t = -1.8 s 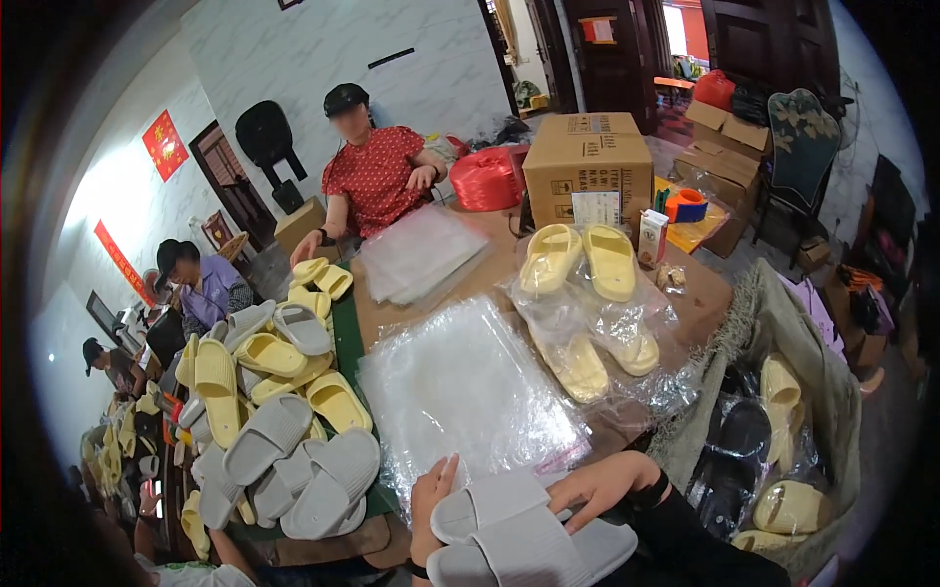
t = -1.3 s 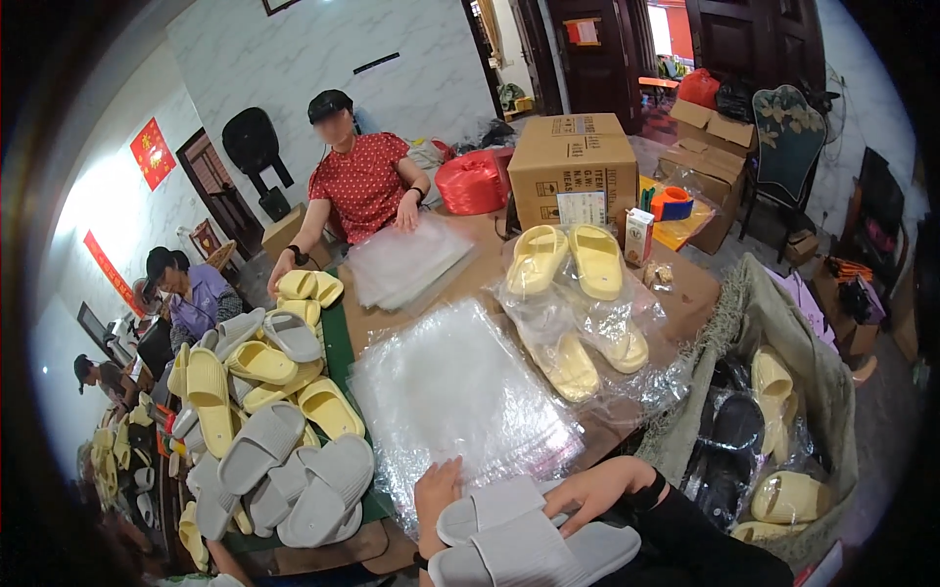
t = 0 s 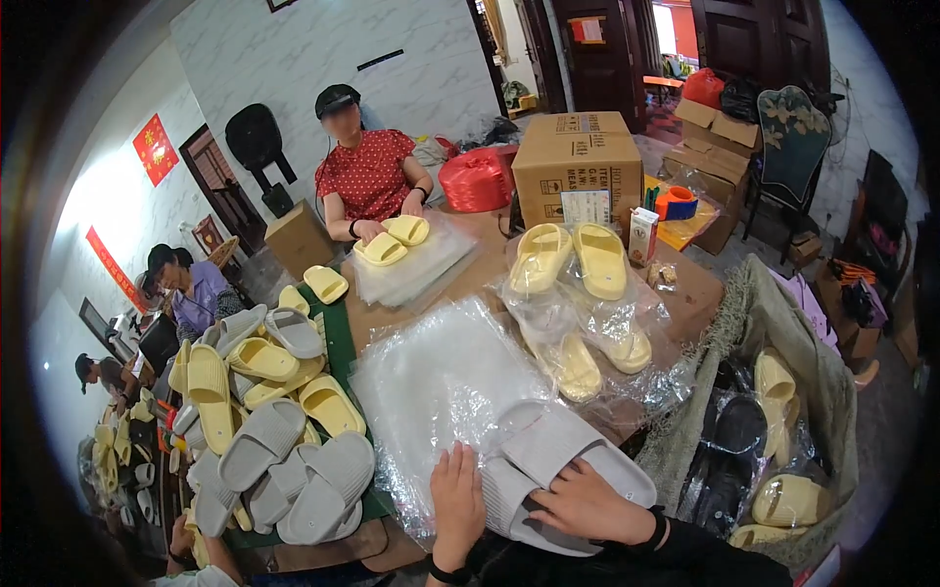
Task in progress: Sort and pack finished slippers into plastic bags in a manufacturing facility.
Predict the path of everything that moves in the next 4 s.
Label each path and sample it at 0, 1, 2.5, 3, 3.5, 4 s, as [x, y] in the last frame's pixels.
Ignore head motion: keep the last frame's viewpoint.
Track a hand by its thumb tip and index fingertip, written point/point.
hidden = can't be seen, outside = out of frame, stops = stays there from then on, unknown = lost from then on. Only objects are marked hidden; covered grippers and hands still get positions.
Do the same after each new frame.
pair of gray slippers: [551, 473] [524, 438] [536, 475] [536, 517] [542, 454] [543, 445]
left hand: [476, 477]/[467, 449] [494, 498]/[488, 464] [430, 452]/[424, 422] [445, 453]/[443, 426] [448, 464]/[435, 432] [444, 476]/[433, 446]
right hand: [534, 516]/[538, 495] [522, 484]/[529, 461] [549, 496]/[550, 489] [578, 511]/[561, 507] [562, 462]/[560, 460] [554, 459]/[558, 458]

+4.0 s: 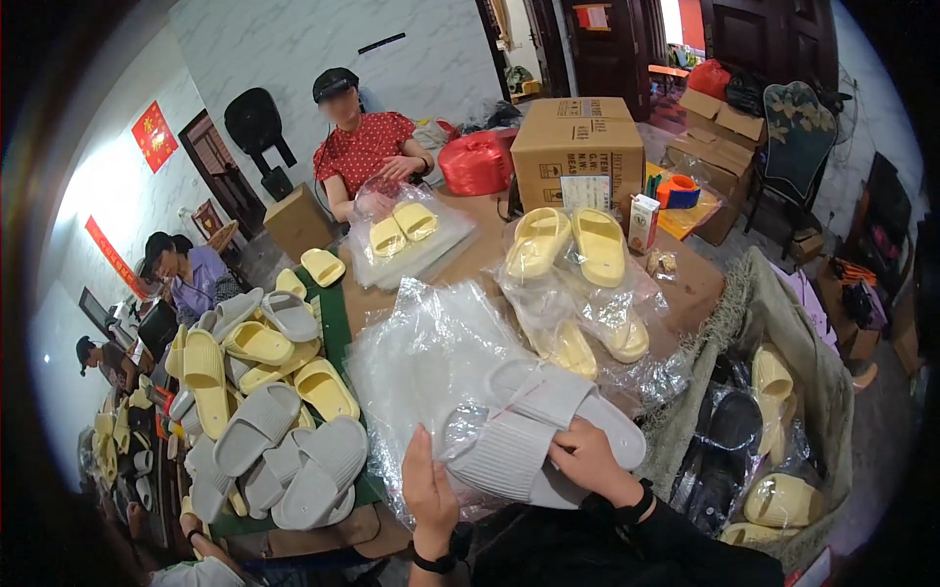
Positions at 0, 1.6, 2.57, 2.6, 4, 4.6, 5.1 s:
pair of gray slippers: [536, 433] [479, 404] [489, 412] [489, 412] [471, 389] [465, 391] [462, 388]
clear plastic bag: [455, 384] [461, 401] stops
left hand: [435, 463]/[424, 432] [436, 463]/[467, 435] [442, 462]/[468, 443] [442, 462]/[468, 444] [502, 461]/[479, 440] [491, 461]/[496, 446] [495, 460]/[503, 455]
right hand: [546, 448]/[551, 447] [461, 427]/[472, 409] [481, 489]/[497, 484] [480, 489]/[495, 483] [511, 457]/[508, 424] [523, 454]/[506, 427] [527, 443]/[520, 415]

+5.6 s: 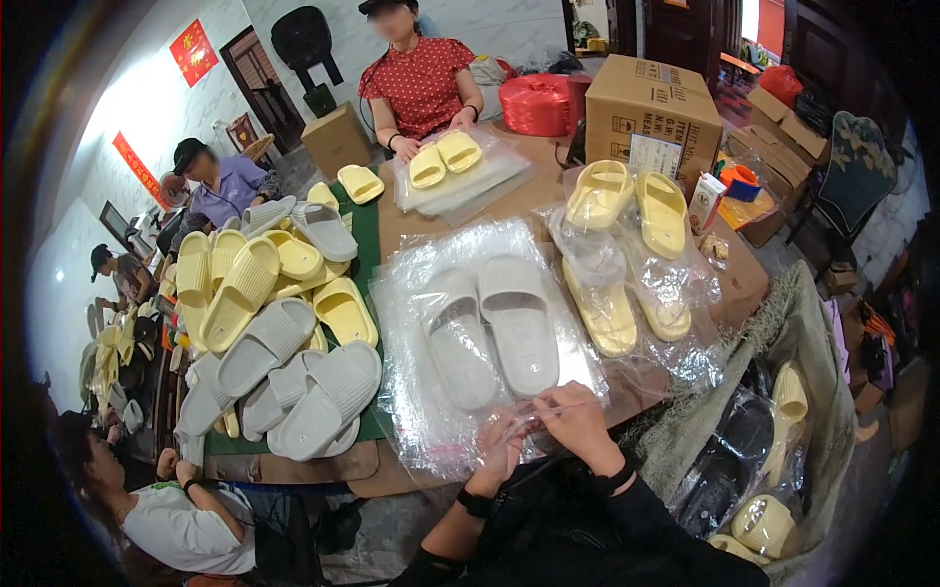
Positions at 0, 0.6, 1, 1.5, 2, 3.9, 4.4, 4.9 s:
right hand: [540, 402]/[545, 401] [540, 400]/[545, 397] [539, 402]/[542, 392] [535, 402]/[543, 381] [535, 401]/[548, 379] [498, 444]/[493, 415] [518, 523]/[492, 484] [506, 452]/[484, 384]

